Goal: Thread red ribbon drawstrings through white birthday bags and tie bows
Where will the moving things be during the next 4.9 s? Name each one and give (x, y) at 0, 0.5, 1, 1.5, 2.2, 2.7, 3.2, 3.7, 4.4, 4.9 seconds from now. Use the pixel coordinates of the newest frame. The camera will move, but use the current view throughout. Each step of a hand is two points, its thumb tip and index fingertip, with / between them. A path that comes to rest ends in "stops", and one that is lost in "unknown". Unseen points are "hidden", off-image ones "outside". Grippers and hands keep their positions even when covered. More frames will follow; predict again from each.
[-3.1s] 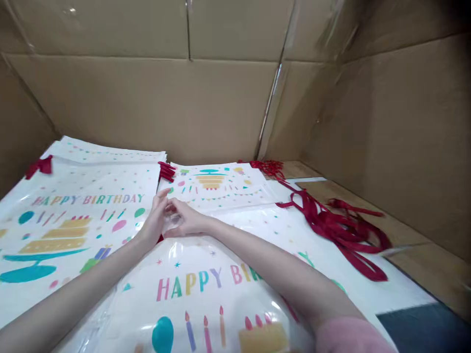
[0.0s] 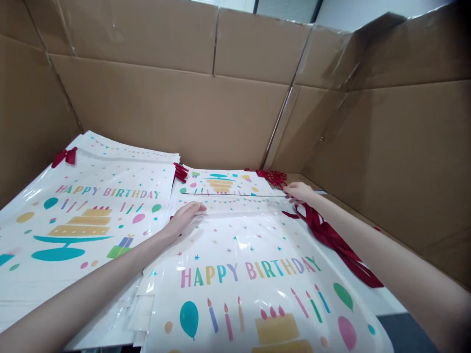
white Happy Birthday bag: (250, 279) (246, 281) (243, 278) (240, 281) (241, 282) (241, 283) (241, 283) (241, 282) (243, 284) (245, 282)
red ribbon drawstring: (179, 233) (179, 234) (178, 232) (175, 226) stops
left hand: (199, 203)/(206, 211) (194, 198)/(202, 206) (195, 198)/(199, 202) (176, 213)/(170, 218) (173, 211)/(170, 218) (177, 210)/(172, 216) (177, 211)/(172, 214) (179, 221)/(183, 205) (182, 228)/(189, 210) (182, 227)/(188, 210)
right hand: (283, 189)/(287, 189) (197, 232)/(189, 233) (189, 236)/(180, 239) (190, 235)/(181, 238) (190, 235)/(182, 238) (190, 235)/(182, 239) (190, 235)/(181, 238) (190, 235)/(182, 238) (231, 228)/(219, 221) (288, 210)/(291, 215)

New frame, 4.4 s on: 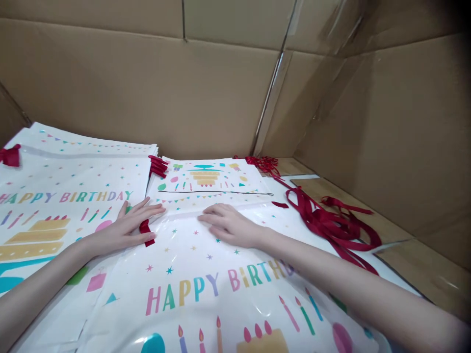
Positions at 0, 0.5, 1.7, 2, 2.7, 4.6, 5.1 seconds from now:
right hand: (213, 229)/(200, 220) (278, 200)/(281, 205) (275, 192)/(283, 201) (272, 200)/(284, 206) (278, 204)/(280, 202) (285, 198)/(290, 200) (284, 197)/(291, 200)

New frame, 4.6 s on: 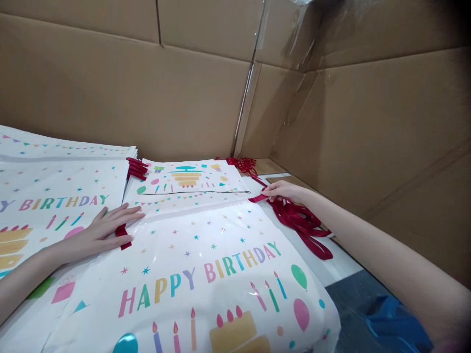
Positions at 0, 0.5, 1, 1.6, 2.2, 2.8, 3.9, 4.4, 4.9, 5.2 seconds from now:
white Happy Birthday bag: (208, 278) (208, 279) (208, 279) (208, 278) (209, 279) (211, 281) (209, 279) (212, 281) (207, 282) (196, 283)
left hand: (133, 236)/(144, 214) (133, 236)/(145, 215) (134, 235)/(144, 214) (133, 235)/(144, 215) (134, 234)/(142, 209) (135, 235)/(142, 206) (135, 235)/(142, 207) (135, 236)/(143, 206) (135, 238)/(136, 198) (135, 239)/(138, 200)
right hand: (259, 195)/(264, 197) (259, 194)/(265, 197) (256, 193)/(265, 199) (256, 194)/(264, 199) (258, 194)/(266, 200) (258, 197)/(270, 203) (262, 199)/(272, 202) (260, 197)/(271, 203) (181, 206)/(173, 208) (135, 233)/(117, 233)

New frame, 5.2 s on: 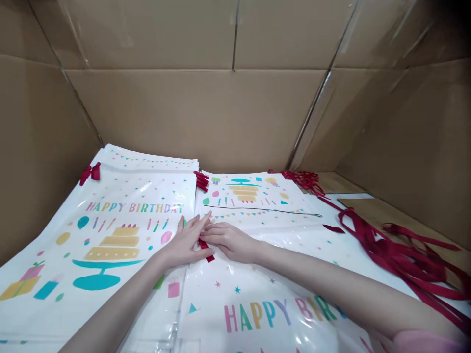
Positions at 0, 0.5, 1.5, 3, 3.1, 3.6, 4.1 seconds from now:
white Happy Birthday bag: (288, 317) (285, 305) (303, 315) (289, 311) (285, 311) (313, 321) outside
red ribbon drawstring: (205, 248) (206, 248) (205, 252) (201, 248) (200, 249) (217, 249) (239, 278)
right hand: (214, 246)/(199, 243) (214, 247)/(199, 249) (211, 250)/(197, 246) (288, 206)/(289, 203) (290, 203)/(291, 200) (325, 185)/(331, 187) (459, 196)/(445, 218)

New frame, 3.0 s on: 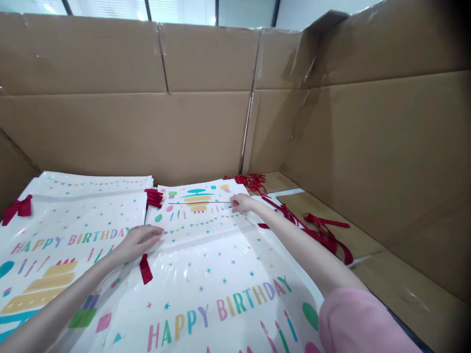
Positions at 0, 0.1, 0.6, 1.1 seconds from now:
white Happy Birthday bag: (224, 312) (222, 312) (232, 318) (245, 352)
red ribbon drawstring: (146, 270) (146, 270) (152, 270) (143, 301)
left hand: (160, 238)/(164, 234) (165, 232)/(168, 225) (173, 223)/(174, 221) (163, 239)/(164, 238)
right hand: (235, 212)/(236, 208) (235, 209)/(236, 206) (247, 194)/(250, 196) (265, 213)/(262, 228)

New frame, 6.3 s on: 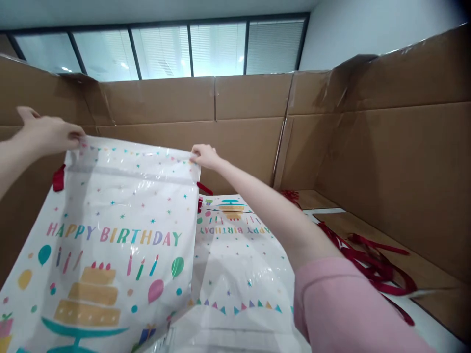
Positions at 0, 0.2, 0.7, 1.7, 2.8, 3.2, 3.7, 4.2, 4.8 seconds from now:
white Happy Birthday bag: (114, 245) (131, 239) (141, 233) hidden (150, 230) stops
red ribbon drawstring: (59, 178) (92, 193) (114, 196) (115, 197) (115, 197) (115, 197) hidden hidden hidden
bunch of long red ribbons: (372, 265) (372, 265) (372, 265) (372, 265) (372, 265) (372, 265) (372, 265) (353, 273) (349, 269)
left hand: (88, 133)/(80, 135) (108, 159)/(107, 162) (157, 191)/(158, 185) unknown
right hand: (192, 160)/(193, 157) (190, 177)/(190, 175) (186, 184)/(186, 183) (199, 196)/(202, 199) (210, 229)/(210, 231) (229, 294)/(221, 285) (344, 290)/(326, 274) (390, 281)/(382, 278) (366, 263)/(366, 265)

